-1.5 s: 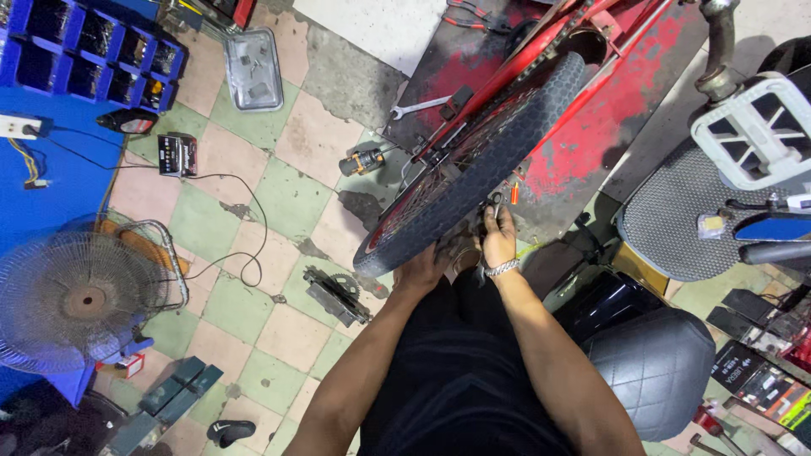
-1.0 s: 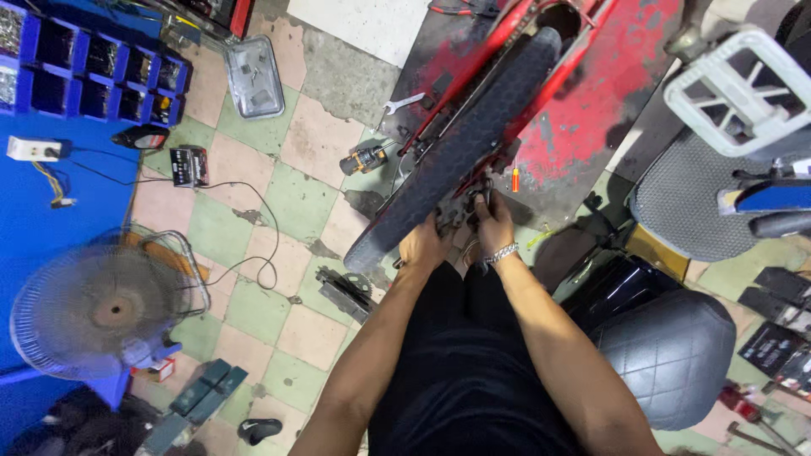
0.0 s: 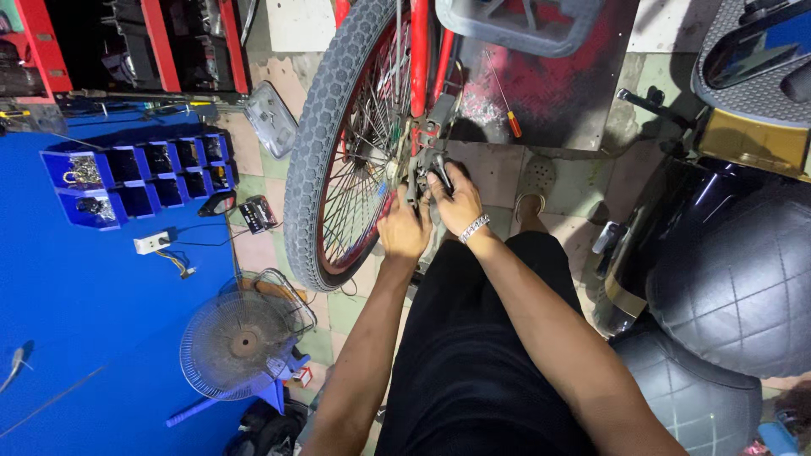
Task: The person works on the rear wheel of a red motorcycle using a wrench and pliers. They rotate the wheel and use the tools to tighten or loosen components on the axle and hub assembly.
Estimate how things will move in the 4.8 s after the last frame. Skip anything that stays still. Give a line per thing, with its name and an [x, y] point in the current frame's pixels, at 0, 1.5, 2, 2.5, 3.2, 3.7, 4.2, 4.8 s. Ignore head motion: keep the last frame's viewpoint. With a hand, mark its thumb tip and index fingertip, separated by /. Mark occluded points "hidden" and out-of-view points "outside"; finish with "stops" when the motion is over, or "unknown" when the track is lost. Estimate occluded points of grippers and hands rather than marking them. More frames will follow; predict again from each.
silver wrench with black grip: [442, 175] [449, 166] [452, 165] [446, 167] [445, 161] [452, 156] [463, 178] [471, 155]
left hand: [424, 197]/[402, 183] [430, 196]/[406, 181] [429, 195]/[407, 177] [429, 195]/[405, 177] [430, 196]/[403, 176] [431, 193]/[401, 173] [431, 193]/[409, 175] [441, 182]/[427, 172]
right hand: [431, 177]/[438, 172] [439, 163]/[442, 164] [438, 165]/[454, 154] [440, 161]/[441, 166] [437, 160]/[441, 165] [442, 152]/[437, 168] [461, 187]/[464, 180] [476, 164]/[482, 152]

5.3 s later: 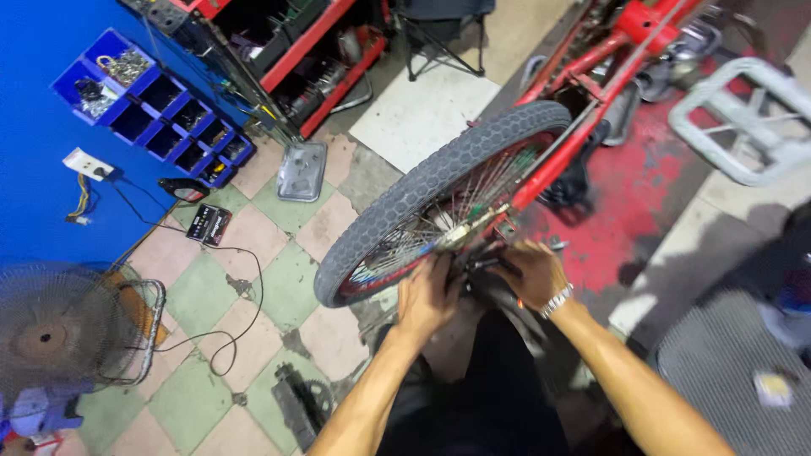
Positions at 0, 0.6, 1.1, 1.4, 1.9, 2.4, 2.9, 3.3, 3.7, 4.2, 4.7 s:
silver wrench with black grip: [507, 257] [507, 292] [479, 282] [470, 307] [537, 289] [476, 281] [533, 280] [509, 275] [505, 294] [538, 273] [522, 265]
left hand: [460, 280]/[450, 253] [468, 318]/[455, 306] [475, 316]/[462, 302] [477, 309]/[462, 297] stops
right hand: [490, 270]/[500, 255] [488, 288]/[494, 282] [488, 280]/[469, 290] [472, 302]/[456, 303] [513, 296]/[523, 281] [481, 279]/[472, 289] [509, 287]/[521, 267] [495, 276]/[501, 265] [495, 294]/[492, 289] [515, 289]/[532, 265] [503, 274]/[524, 255]

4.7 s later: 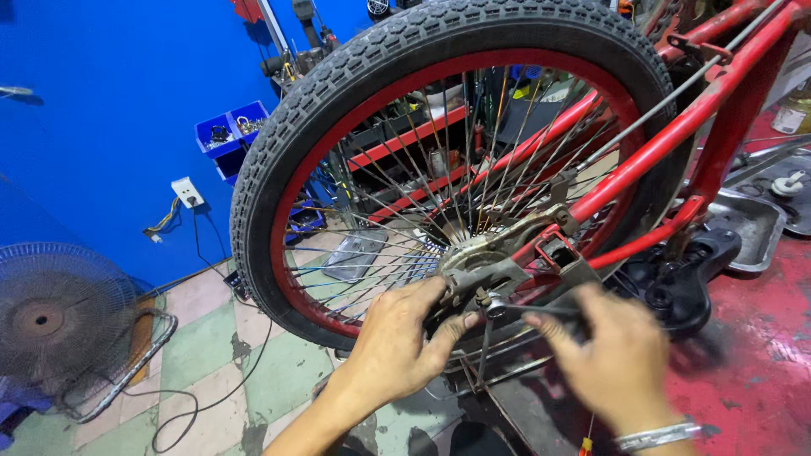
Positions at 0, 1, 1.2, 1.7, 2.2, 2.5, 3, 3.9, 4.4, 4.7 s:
silver wrench with black grip: [568, 315] [555, 330] [483, 347] [581, 311] [497, 351] [529, 356] [580, 289] [573, 356] [588, 332] [586, 317]
right hand: [532, 321]/[572, 303] [520, 319]/[540, 319] [499, 339]/[470, 361] [530, 318]/[560, 301] [498, 331]/[483, 352] [511, 345]/[505, 342] [533, 315]/[571, 284] [559, 342]/[554, 345] [560, 320]/[576, 314] [553, 320]/[572, 303]

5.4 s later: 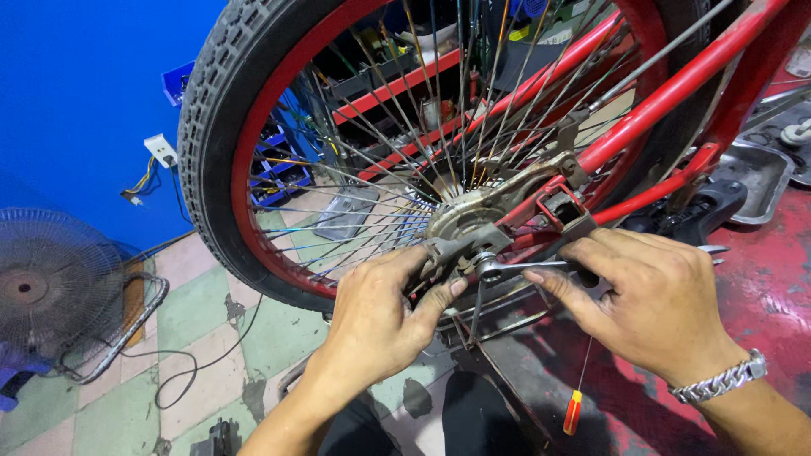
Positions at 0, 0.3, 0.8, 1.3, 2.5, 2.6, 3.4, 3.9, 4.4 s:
silver wrench with black grip: [585, 263] [584, 265] [474, 312] [587, 259] [580, 250] [584, 225] [473, 316] [564, 311] [596, 230]
right hand: [532, 280]/[560, 251] [536, 279]/[563, 252] [486, 301]/[458, 329] [545, 274]/[577, 245] [552, 265]/[588, 234] [551, 254]/[601, 212] [488, 315]/[461, 319] [545, 301]/[556, 299] [550, 259]/[592, 196]

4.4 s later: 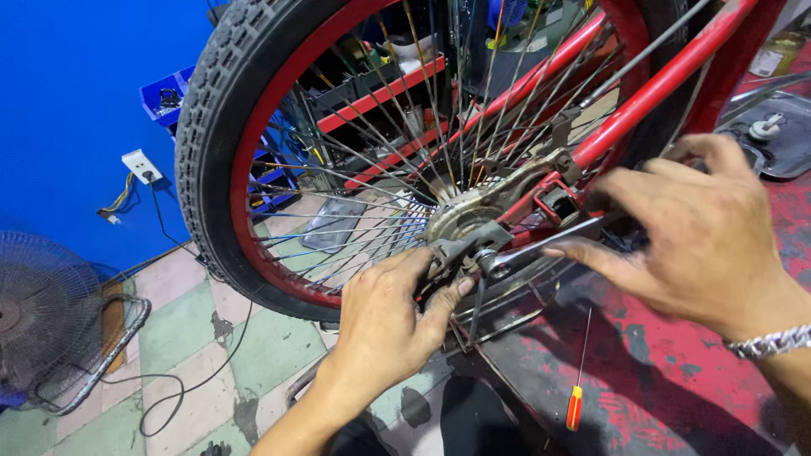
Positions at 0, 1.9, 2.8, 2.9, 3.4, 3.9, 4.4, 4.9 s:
silver wrench with black grip: [602, 222] [477, 314] [592, 236] [582, 253] [484, 340] [597, 248] [552, 283] [485, 341]
right hand: [558, 252]/[596, 189] [468, 337]/[454, 318] [548, 269]/[600, 230] [539, 269]/[602, 245] [483, 351]/[453, 350] [557, 267]/[602, 234] [526, 282]/[543, 278] [494, 335]/[478, 324]

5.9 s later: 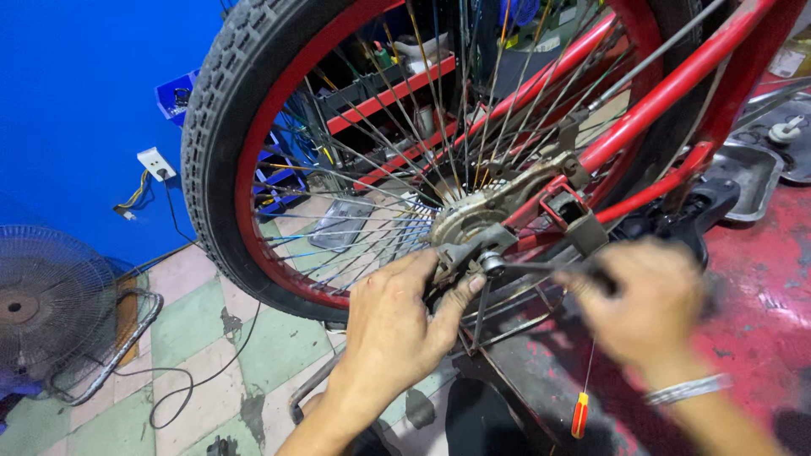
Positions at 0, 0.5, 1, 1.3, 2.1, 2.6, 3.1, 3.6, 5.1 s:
silver wrench with black grip: [580, 270] [485, 316] [528, 338] [591, 276] [479, 318] [572, 316] [610, 230] [599, 252] [585, 207]
right hand: [551, 278]/[582, 262] [486, 321]/[461, 334] [534, 339]/[513, 340] [567, 284]/[599, 272] [488, 319]/[471, 328] [564, 318]/[565, 314] [570, 260]/[636, 213] [569, 272]/[609, 243] [568, 243]/[614, 178]

